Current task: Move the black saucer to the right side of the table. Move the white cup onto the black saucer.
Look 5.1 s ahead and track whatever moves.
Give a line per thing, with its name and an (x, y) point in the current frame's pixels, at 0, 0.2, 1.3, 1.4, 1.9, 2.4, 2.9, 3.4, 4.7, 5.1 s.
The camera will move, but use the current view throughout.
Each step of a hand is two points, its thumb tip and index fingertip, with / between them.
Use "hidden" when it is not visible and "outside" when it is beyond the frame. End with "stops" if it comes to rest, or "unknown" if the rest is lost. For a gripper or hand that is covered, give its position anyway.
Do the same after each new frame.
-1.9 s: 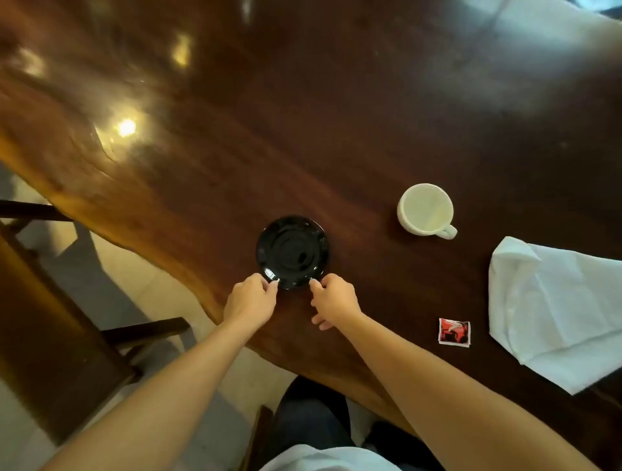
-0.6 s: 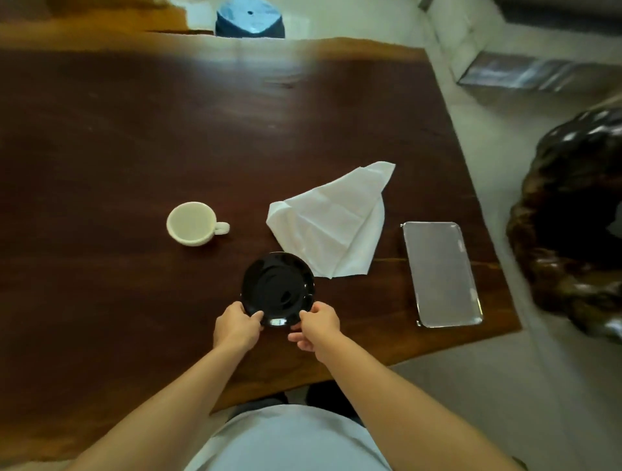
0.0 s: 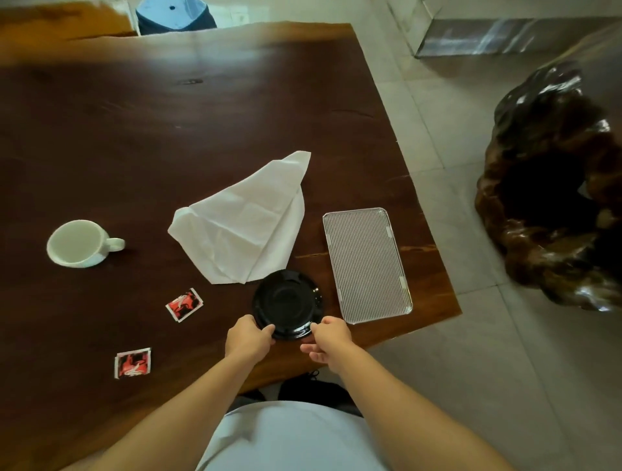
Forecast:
black saucer: (288, 304) (297, 305) (301, 284) (300, 284) (299, 277) stops
white cup: (79, 244) (79, 244) (79, 244) (79, 244) (79, 244) (79, 244) (79, 244) (78, 244) (231, 288) (307, 304)
left hand: (272, 323)/(264, 329) (283, 323)/(275, 330) (284, 304)/(276, 307) (283, 305)/(276, 308) (216, 316)/(213, 319) (102, 302)/(99, 305) (84, 281)/(81, 281) (93, 272)/(61, 266) (238, 301)/(224, 273) (309, 317)/(297, 289)
right hand: (315, 326)/(323, 317) (324, 326)/(330, 320) (329, 311)/(326, 310) (330, 310)/(327, 311) (275, 292)/(270, 297) (169, 267)/(158, 269) (119, 231)/(112, 230) (105, 244)/(94, 218) (232, 302)/(257, 273) (304, 322)/(324, 290)

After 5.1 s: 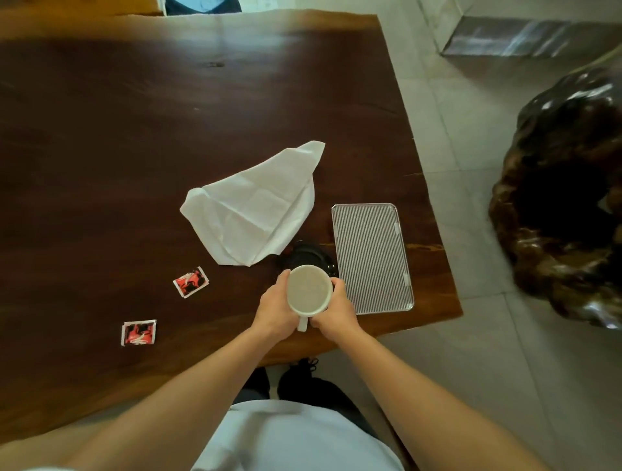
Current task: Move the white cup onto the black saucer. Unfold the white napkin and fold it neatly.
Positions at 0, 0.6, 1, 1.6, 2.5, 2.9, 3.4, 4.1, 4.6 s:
white cup: (309, 290) (310, 274) (307, 271) (305, 274) stops
left hand: (310, 303)/(300, 275) (311, 285)/(301, 264) (306, 287)/(294, 258) (303, 292)/(285, 258) (284, 303)/(283, 278) (264, 291)/(273, 289) (241, 263)/(245, 261) (239, 232)/(222, 247) (244, 235)/(241, 226)
right hand: (304, 307)/(326, 279) (304, 281)/(325, 258) (306, 283)/(323, 254) (309, 294)/(319, 256) (332, 299)/(328, 291) (320, 259)/(320, 262) (282, 231)/(281, 235) (246, 232)/(251, 230) (248, 224)/(248, 226)

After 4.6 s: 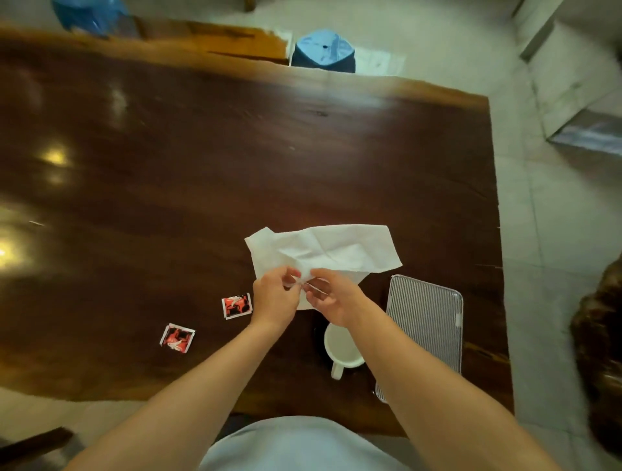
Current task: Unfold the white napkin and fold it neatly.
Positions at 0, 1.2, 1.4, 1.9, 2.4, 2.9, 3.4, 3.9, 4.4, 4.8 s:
white cloth napkin: (321, 255) (287, 266) (294, 248) (262, 89) (263, 202) (273, 226) (274, 221) (277, 220) (279, 217) (274, 212)
left hand: (300, 283)/(300, 274) (219, 202)/(230, 206) (183, 161)/(191, 179) outside (165, 250)/(178, 243) (188, 232)/(191, 240) (199, 186)/(201, 195) (202, 184)/(203, 196) (204, 185)/(203, 196) (226, 190)/(211, 181)
right hand: (308, 274)/(307, 276) (316, 215)/(310, 222) (335, 181)/(327, 186) (409, 8)/(389, 1) (359, 234)/(347, 235) (350, 214)/(350, 220) (341, 182)/(344, 186) (344, 177)/(344, 185) (342, 171)/(346, 181) (309, 176)/(318, 172)

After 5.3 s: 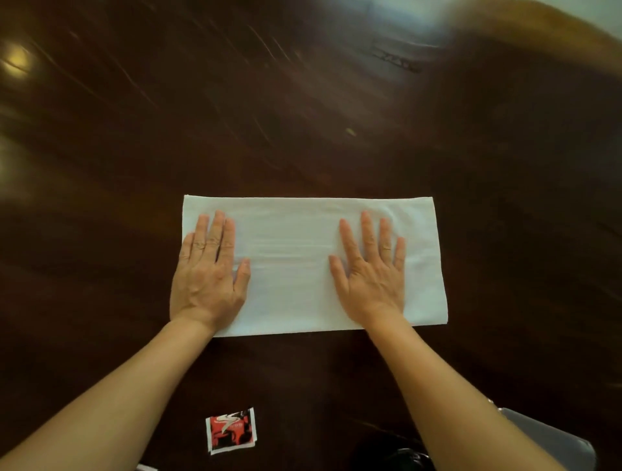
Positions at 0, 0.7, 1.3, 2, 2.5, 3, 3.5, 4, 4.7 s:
white cloth napkin: (311, 266) (308, 263) (305, 271) (302, 272) (301, 268) (301, 279) (301, 345) outside (295, 307)
left hand: (243, 259)/(224, 219) (244, 259)/(226, 217) (285, 231)/(317, 221) (257, 245)/(268, 222) (274, 215)/(282, 208) (280, 202)/(278, 197) (220, 235)/(225, 226) (142, 396)/(156, 387) (234, 227)/(235, 226)
right hand: (335, 256)/(349, 220) (384, 250)/(402, 217) (308, 320)/(339, 315) (339, 309)/(362, 289) (345, 302)/(354, 295) (376, 317)/(376, 311) (451, 397)/(452, 389) outside/(444, 466) (392, 276)/(383, 276)

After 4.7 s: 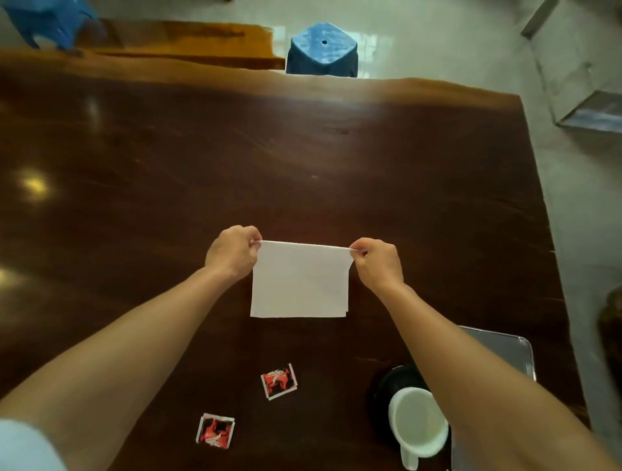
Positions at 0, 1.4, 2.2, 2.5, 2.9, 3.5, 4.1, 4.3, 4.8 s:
white cloth napkin: (301, 280) (296, 282) (289, 285) (289, 274) (291, 272) (290, 273) (289, 298) stops
left hand: (258, 239)/(258, 239) (283, 286)/(280, 261) (277, 305)/(253, 277) (298, 326)/(266, 301) (318, 331)/(289, 311) (297, 310)/(287, 282) (248, 301)/(252, 285) (280, 302)/(271, 275) (286, 310)/(280, 280)
right hand: (354, 249)/(349, 251) (285, 284)/(296, 259) (309, 279)/(307, 253) (292, 245)/(283, 221) (283, 237)/(288, 211) (295, 242)/(282, 230) (302, 324)/(289, 310) (298, 330)/(291, 321) (279, 295)/(287, 270)

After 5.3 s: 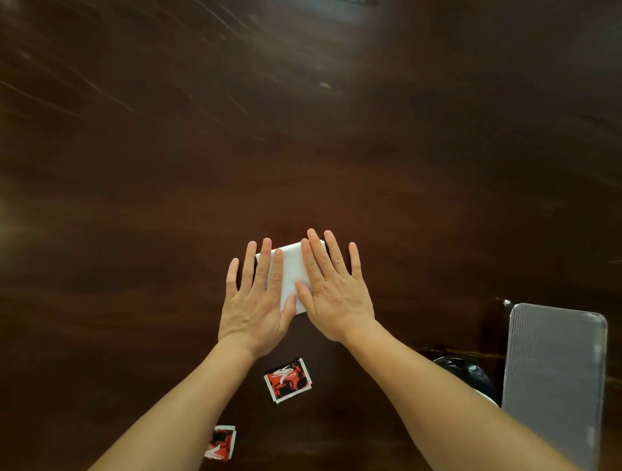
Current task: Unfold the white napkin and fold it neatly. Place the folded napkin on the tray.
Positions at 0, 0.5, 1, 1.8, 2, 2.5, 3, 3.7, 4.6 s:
white cloth napkin: (293, 276) (299, 299) outside outside outside outside outside (576, 353) outside
left hand: (292, 291)/(275, 248) (291, 294)/(275, 251) (298, 418)/(293, 395) outside outside outside (603, 465)/(592, 449) (530, 363)/(508, 347) (513, 442)/(501, 440)
right hand: (299, 279)/(307, 240) (307, 282)/(311, 239) (344, 446)/(341, 405) outside outside outside outside (571, 366)/(565, 348) (558, 409)/(553, 412)

